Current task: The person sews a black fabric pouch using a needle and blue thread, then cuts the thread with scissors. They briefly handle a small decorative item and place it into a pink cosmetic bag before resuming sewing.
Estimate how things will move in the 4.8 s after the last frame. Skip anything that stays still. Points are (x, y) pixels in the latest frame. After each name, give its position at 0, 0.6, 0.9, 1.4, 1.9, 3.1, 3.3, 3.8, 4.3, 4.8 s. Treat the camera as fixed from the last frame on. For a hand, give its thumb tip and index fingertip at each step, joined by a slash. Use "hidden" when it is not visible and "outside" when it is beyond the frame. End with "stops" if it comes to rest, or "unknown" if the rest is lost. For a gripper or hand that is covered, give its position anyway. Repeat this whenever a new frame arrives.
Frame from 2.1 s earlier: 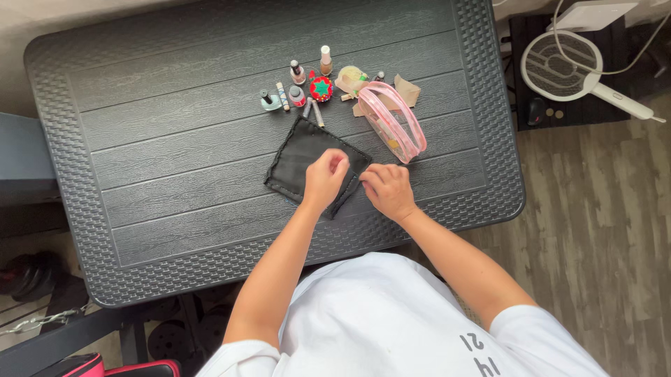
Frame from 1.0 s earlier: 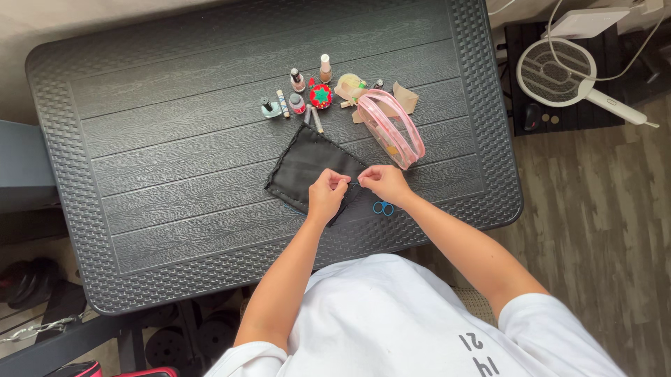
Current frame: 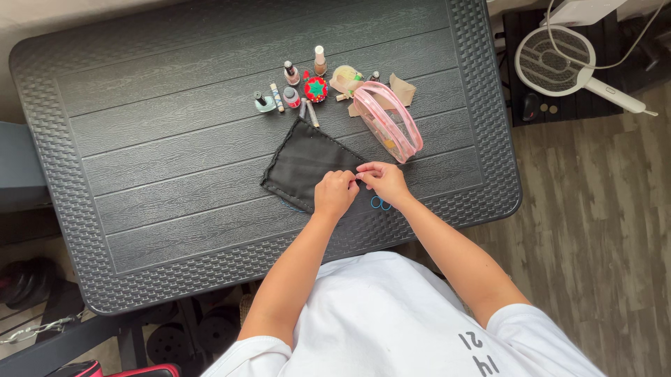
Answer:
needle with blue thread: (355, 176) (357, 178) (352, 178) (352, 178) (338, 182) (337, 181) (337, 181) (332, 180) stops
left hand: (354, 182)/(352, 181) (355, 180)/(350, 178) (352, 179)/(351, 170) (348, 175)/(349, 173) (334, 175)/(333, 177) (332, 175)/(328, 177) (332, 175)/(328, 177) (327, 175)/(323, 178) stops

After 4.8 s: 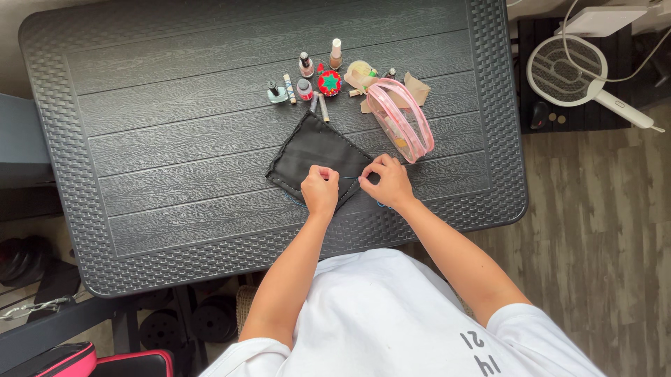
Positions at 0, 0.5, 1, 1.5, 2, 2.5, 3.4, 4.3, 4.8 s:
needle with blue thread: (339, 177) (336, 172) (330, 171) (322, 168) (322, 168) (322, 168) (322, 168) hidden hidden
small blue scissors: (381, 202) (381, 202) (381, 202) (381, 202) (398, 199) (397, 198) (364, 200) (364, 207) (359, 209)
left hand: (334, 170)/(329, 174) (333, 167)/(331, 168) (327, 168)/(330, 169) (307, 178)/(298, 165) (359, 192)/(365, 186) (381, 213)/(381, 202) (364, 184)/(369, 183) (351, 181)/(350, 177) (352, 179)/(351, 176)
right hand: (361, 182)/(366, 178) (357, 179)/(365, 174) (358, 179)/(363, 173) (375, 176)/(381, 171) (391, 204)/(409, 201) (394, 204)/(402, 207) (361, 211)/(370, 210) (359, 213)/(365, 224) (355, 217)/(352, 223)

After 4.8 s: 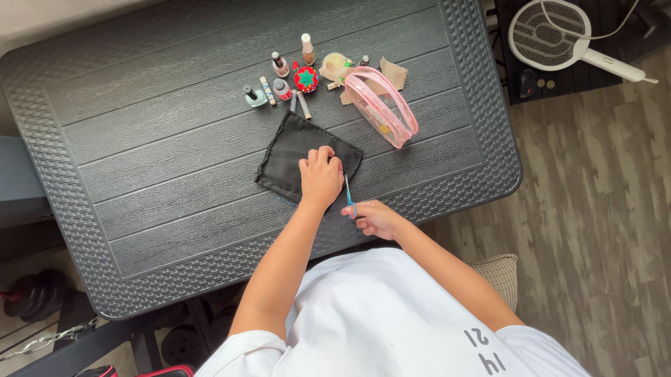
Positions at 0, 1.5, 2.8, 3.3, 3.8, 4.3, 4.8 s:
black fabric pouch: (300, 158) (300, 158) (300, 158) (300, 158) (300, 158) (302, 169) (293, 174)
needle with blue thread: hidden hidden (384, 167) (381, 176) (377, 177) stops
small blue scissors: (350, 200) (348, 190) (397, 173) (393, 170) (384, 185) stops
left hand: (340, 171)/(338, 169) (336, 179)/(335, 179) (380, 168)/(381, 168) (376, 173)/(373, 162) (279, 189)/(243, 190) (290, 196)/(289, 200) (284, 192)/(294, 198)
right hand: (348, 209)/(346, 214) (348, 191)/(354, 208) (392, 183)/(410, 169) (394, 179)/(394, 173) (351, 186)/(343, 165) (341, 213)/(323, 213) (322, 207)/(316, 199)

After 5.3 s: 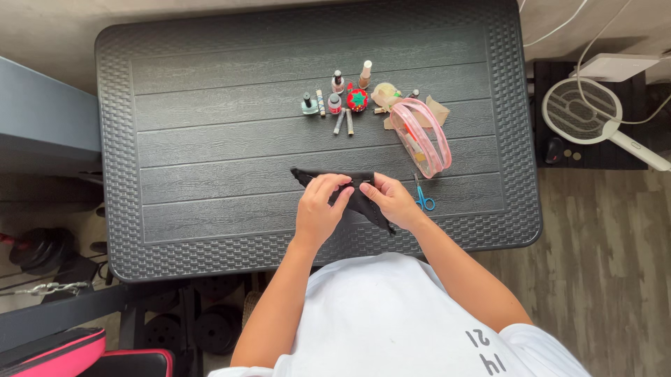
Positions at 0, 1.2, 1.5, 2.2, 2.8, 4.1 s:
black fabric pouch: (354, 196) (286, 193) stops
red strawberry pincushion: (358, 99) (358, 99) (358, 99) (362, 129) (383, 185) (380, 195)
small sewing pin: hidden (263, 187) (313, 176) (333, 156) (369, 180) hidden
left hand: (351, 191)/(348, 180) (263, 194)/(262, 194) (308, 182)/(305, 181) (324, 158)/(326, 161) (367, 183)/(363, 179) (363, 195)/(365, 186)
right hand: (364, 185)/(355, 185) (363, 162)/(363, 152) (372, 134)/(371, 115) (357, 141)/(366, 119) (373, 199)/(384, 165) (368, 213)/(379, 172)

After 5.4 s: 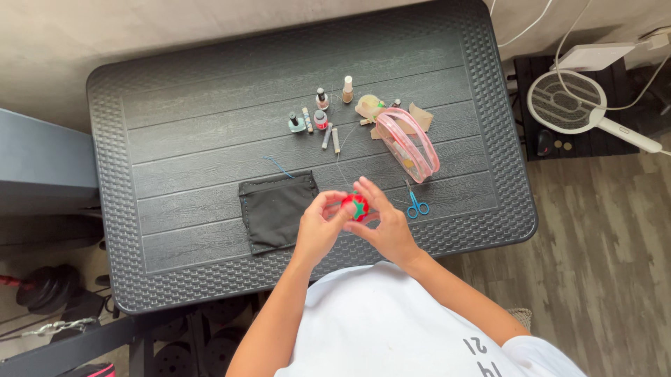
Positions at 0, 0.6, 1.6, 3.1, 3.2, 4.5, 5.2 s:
red strawberry pincushion: (356, 207) (322, 182) (361, 171) (380, 147) stops
pink clear cosmetic bag: (407, 143) (400, 140) (359, 187) (376, 189) (366, 177) (372, 168) (367, 162)
left hand: (351, 209)/(344, 197) (323, 198)/(326, 175) (360, 193)/(373, 177) (369, 183)/(373, 180) (390, 212)/(394, 209) (341, 178)/(357, 164) (296, 200)/(294, 177)
right hand: (344, 226)/(364, 176) (408, 144)/(407, 135) (366, 211)/(364, 168) (387, 215)/(386, 166) (377, 210)/(379, 161) (394, 179)/(384, 156) (413, 188)/(417, 186)

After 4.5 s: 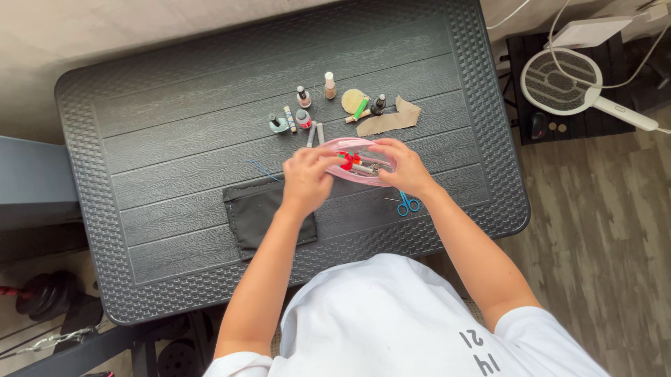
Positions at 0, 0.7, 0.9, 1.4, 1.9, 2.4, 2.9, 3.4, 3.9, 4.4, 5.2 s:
needle with blue thread: (390, 199) (390, 199) (390, 199) (387, 198) (353, 193) (342, 175) hidden hidden hidden hidden hidden
red strawberry pincushion: (349, 161) (349, 161) (349, 161) (349, 161) (349, 161) (349, 161) (323, 154) (332, 156) (332, 161) stops
left hand: (327, 175)/(342, 160) (283, 199)/(279, 175) (299, 214)/(298, 193) (310, 226)/(310, 206) (353, 200)/(353, 197) (335, 182)/(334, 180) (328, 161)/(325, 159) (327, 160)/(324, 158) (329, 166)/(327, 163) (330, 167)/(326, 168) (339, 172)/(335, 170)
right hand: (382, 173)/(371, 149) (402, 180)/(407, 178) (394, 201)/(397, 196) (392, 199)/(395, 198) (357, 187)/(354, 184) (353, 174)/(350, 172) (348, 179)/(350, 155) (348, 181)/(355, 162) (351, 181)/(353, 165) stops

